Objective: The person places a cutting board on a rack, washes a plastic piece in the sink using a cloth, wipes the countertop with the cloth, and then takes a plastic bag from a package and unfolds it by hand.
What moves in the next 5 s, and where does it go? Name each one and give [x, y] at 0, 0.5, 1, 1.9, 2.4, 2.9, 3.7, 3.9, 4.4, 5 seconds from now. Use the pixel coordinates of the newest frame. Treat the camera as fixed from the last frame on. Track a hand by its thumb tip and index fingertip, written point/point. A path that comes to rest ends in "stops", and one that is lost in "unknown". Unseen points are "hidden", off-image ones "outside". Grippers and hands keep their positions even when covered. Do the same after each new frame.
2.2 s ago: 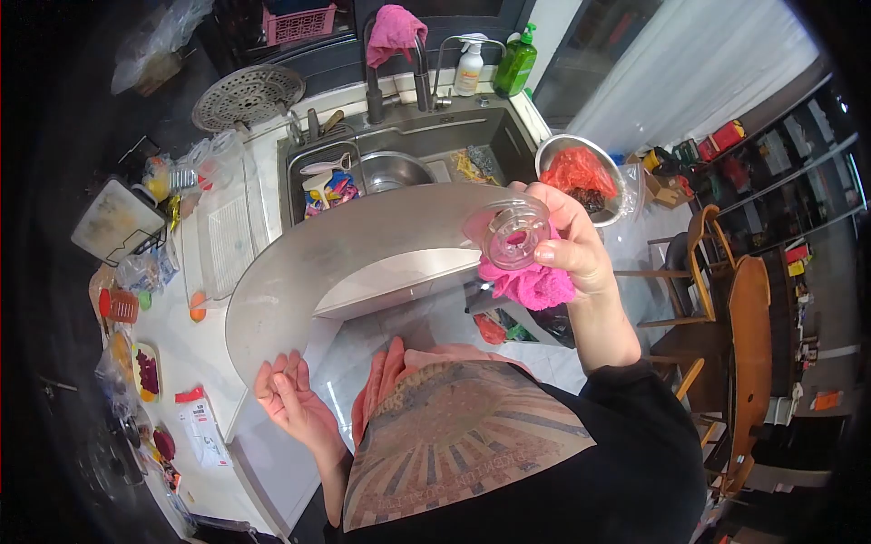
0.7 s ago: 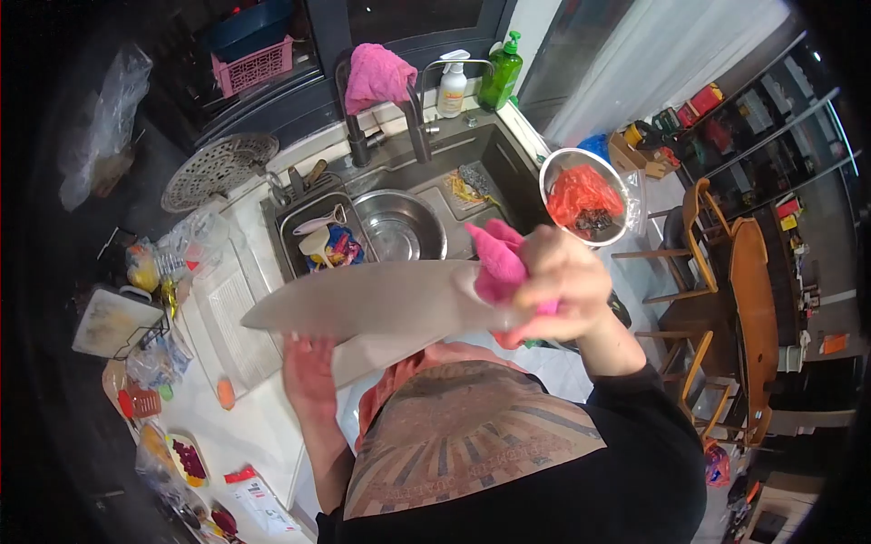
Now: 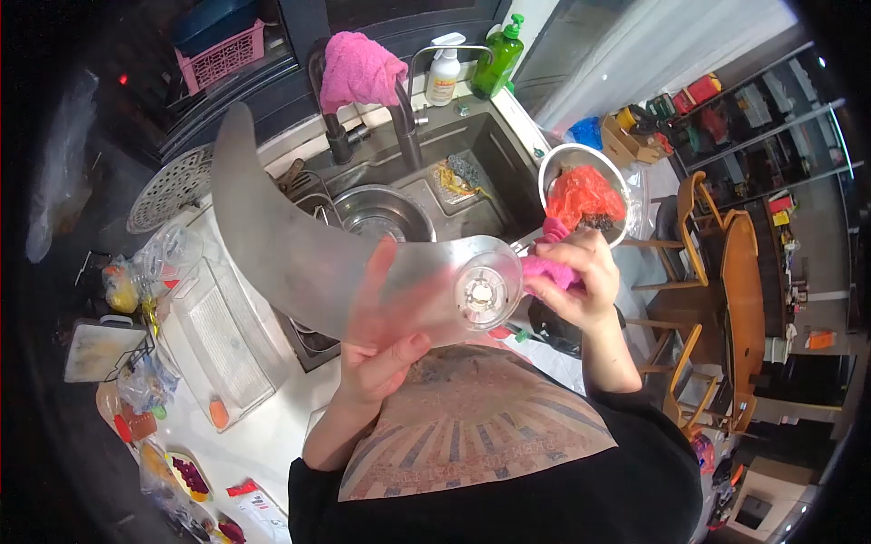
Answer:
curved translucent plastic blade: [340, 279] [336, 285] [319, 280] [278, 287] [185, 386] [213, 383] [200, 314] [304, 263] [410, 176] [406, 148]
small bright pink cloth: [548, 264] [524, 228] [539, 261] [502, 300] [413, 323] [303, 351] stops
larger pink dishcloth: [361, 71] [361, 71] [361, 71] [361, 71] [361, 71] [361, 71] [439, 126] [479, 166] [520, 153] [541, 96]
left hand: [426, 339]/[376, 238] [444, 334]/[364, 234] [452, 322]/[374, 220] [376, 331]/[305, 242] [259, 387]/[201, 334] [286, 410]/[242, 352] [274, 401]/[241, 334] [350, 326]/[330, 272] [422, 229]/[416, 199] [401, 156]/[403, 149]
right hand: [522, 281]/[540, 249] [526, 222]/[525, 205] [538, 233]/[533, 222] [513, 279]/[511, 262] [425, 338]/[413, 312] [392, 296]/[388, 287] [464, 87]/[444, 89] [512, 119]/[487, 115] [530, 104]/[521, 110] [551, 72]/[540, 71]

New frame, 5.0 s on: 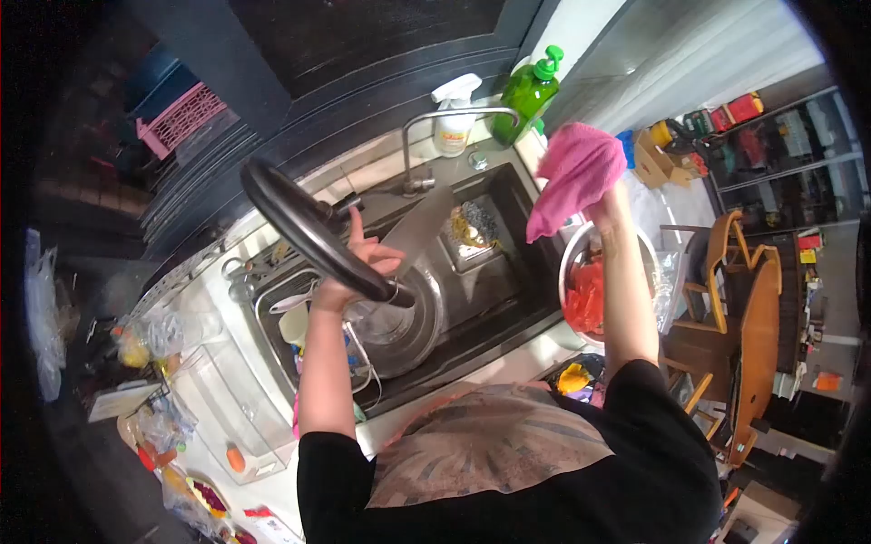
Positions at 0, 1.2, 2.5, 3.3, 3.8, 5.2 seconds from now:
curved translucent plastic blade: [401, 252] [390, 217] [421, 281] [409, 329] [418, 324] [413, 290]
larger pink dishcloth: [578, 170] [537, 88] [576, 137] [400, 291] [422, 268] [444, 275]
left hand: [394, 264]/[398, 252] [379, 225]/[385, 218] [425, 324]/[422, 277] [402, 361]/[389, 311] [418, 377]/[409, 316] [412, 355]/[400, 317]
right hand: [596, 152]/[581, 143] [552, 44]/[548, 51] [615, 121]/[587, 111] [402, 336]/[389, 313] [412, 289]/[405, 278] [446, 257]/[439, 262]

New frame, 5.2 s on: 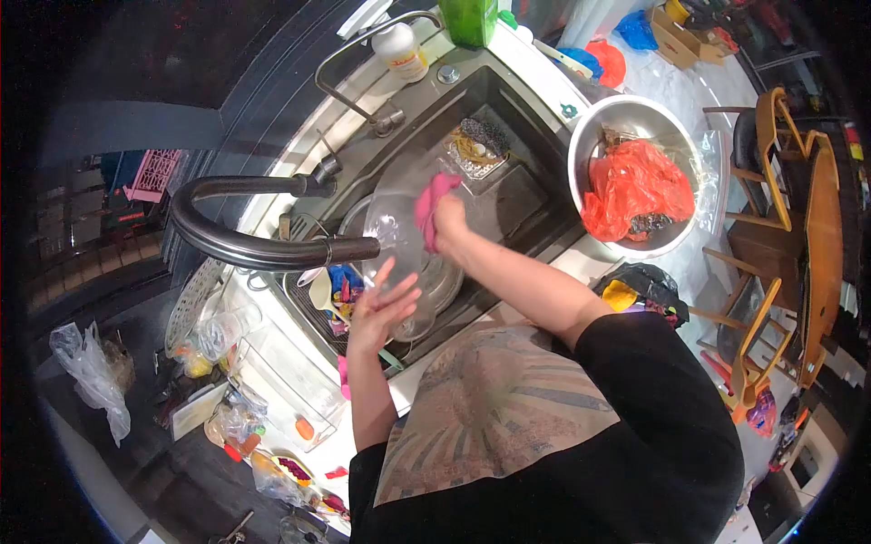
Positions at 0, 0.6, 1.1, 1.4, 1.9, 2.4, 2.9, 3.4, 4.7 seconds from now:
curved translucent plastic blade: [395, 234] [418, 197] [424, 195] [422, 196] [417, 211] [429, 194] stops
larger pink dishcloth: [435, 207] [446, 221] [440, 231] [454, 224] [489, 202] [427, 222] [429, 214] [452, 231] [410, 225]
left hand: [405, 303]/[391, 264] [406, 193]/[421, 190] [403, 188]/[426, 188] [400, 194]/[426, 192] [382, 216]/[397, 211] [400, 215]/[421, 211] [367, 233]/[409, 204] [384, 217]/[422, 195] [375, 214]/[409, 203]
right hand: [434, 187]/[426, 195] [428, 242]/[448, 208] [443, 293]/[439, 267] [457, 272]/[454, 261] [520, 185]/[485, 182] [433, 247]/[417, 237] [424, 249]/[412, 228] [454, 254]/[450, 256] [396, 249]/[392, 236]

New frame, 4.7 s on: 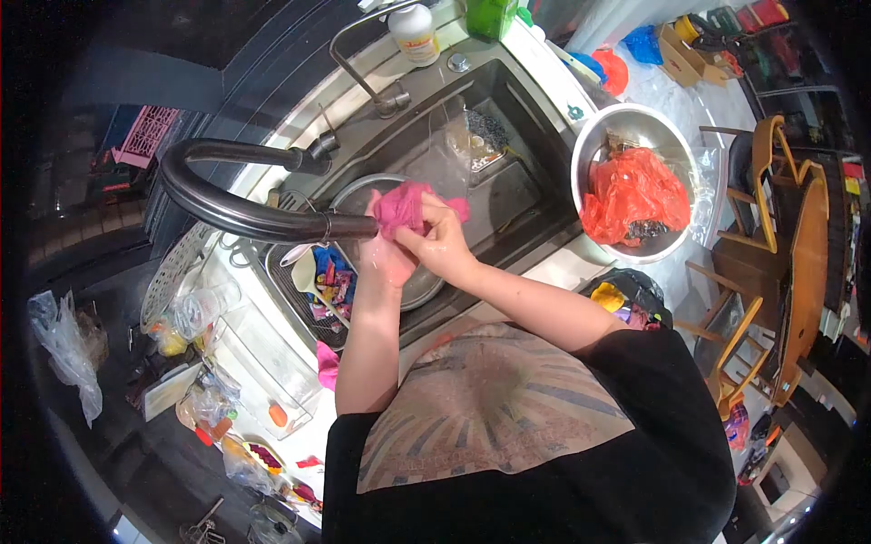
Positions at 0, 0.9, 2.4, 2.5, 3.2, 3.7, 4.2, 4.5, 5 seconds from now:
curved translucent plastic blade: [433, 180] [426, 190] [395, 228] [396, 226] [396, 227] [392, 222] [397, 219] [401, 212] [407, 209]
larger pink dishcloth: [411, 208] [444, 223] [421, 215] [421, 204] [434, 178] [405, 234] [414, 221] [408, 220] [417, 205]
left hand: [375, 193]/[411, 186] [379, 218]/[406, 211] [378, 230]/[379, 212] [384, 237]/[378, 214] [392, 229]/[375, 199] [398, 253]/[387, 218] [409, 250]/[391, 212] [405, 255]/[390, 208] [423, 236]/[404, 206]
right hand: [394, 231]/[392, 218] [448, 252]/[439, 242] [417, 243]/[412, 212] [420, 231]/[414, 203] [421, 200]/[418, 188] [409, 264]/[405, 251] [417, 245]/[411, 233] [416, 251]/[406, 243] [436, 239]/[424, 222]

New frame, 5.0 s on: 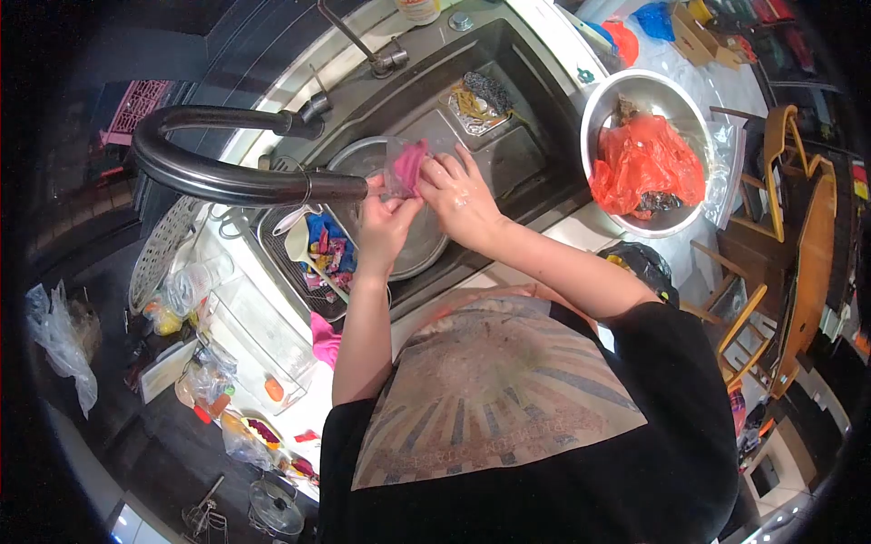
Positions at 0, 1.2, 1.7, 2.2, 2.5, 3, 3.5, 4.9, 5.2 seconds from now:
curved translucent plastic blade: [401, 170] [397, 169] [382, 190] [368, 170] [395, 183] [407, 174] [407, 152] [409, 167] [391, 185]
larger pink dishcloth: [412, 166] [414, 186] [443, 167] [479, 141] [457, 151] [432, 167] [439, 155] [446, 158] [407, 171]
left hand: [419, 199]/[399, 167] [358, 159]/[392, 163] [326, 183]/[367, 177] [279, 217]/[306, 200] [337, 183]/[372, 172] [365, 169]/[398, 164] [366, 161]/[401, 154] [365, 143]/[409, 147] [344, 180]/[367, 163]
right hand: [434, 202]/[421, 184] [424, 209]/[412, 210] [459, 175]/[437, 151] [480, 146]/[464, 120] [445, 178]/[434, 168] [410, 231]/[399, 204] [413, 224]/[413, 210] [432, 185]/[435, 154] [392, 209]/[393, 189]

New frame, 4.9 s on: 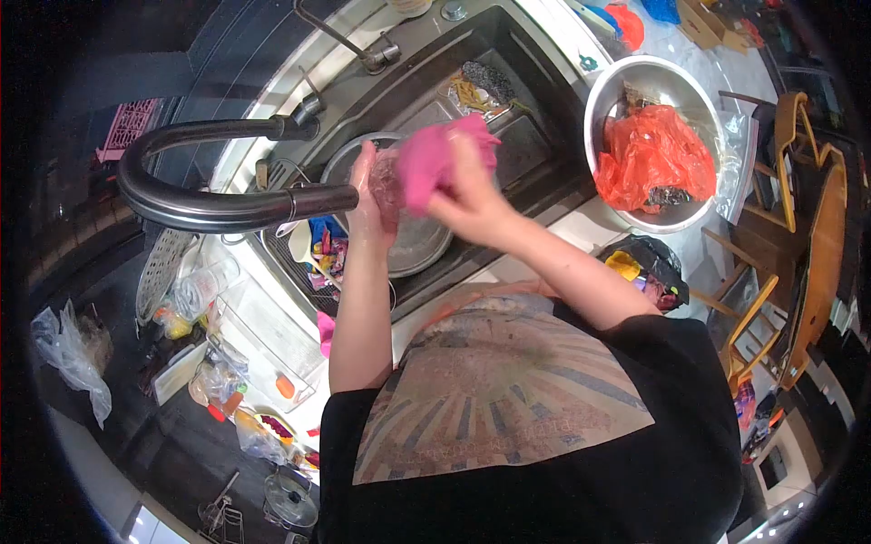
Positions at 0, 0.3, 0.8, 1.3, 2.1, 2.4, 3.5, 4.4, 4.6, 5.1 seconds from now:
curved translucent plastic blade: [401, 170] [387, 187] [386, 192] [393, 190] [395, 202] [396, 196] [385, 170] [400, 180] [403, 161] [409, 151]
larger pink dishcloth: [438, 160] [401, 173] [393, 165] [417, 160] [449, 148] [428, 167] [438, 140] [457, 137] [467, 125] [429, 185]
left hand: [355, 148]/[401, 149] [337, 185]/[361, 166] [326, 191]/[352, 171] [330, 199]/[352, 184] [358, 237]/[372, 240] [384, 237]/[392, 233] [384, 215]/[390, 201] [404, 229]/[396, 188] [400, 218]/[394, 193] [403, 196]/[398, 189]
right hand: [425, 189]/[426, 156] [387, 214]/[388, 193] [372, 201]/[369, 185] [364, 200]/[372, 180] [414, 138]/[416, 147] [377, 221]/[379, 204] [411, 191]/[416, 161] [478, 124]/[466, 115] [481, 120]/[477, 105] [431, 181]/[422, 169]

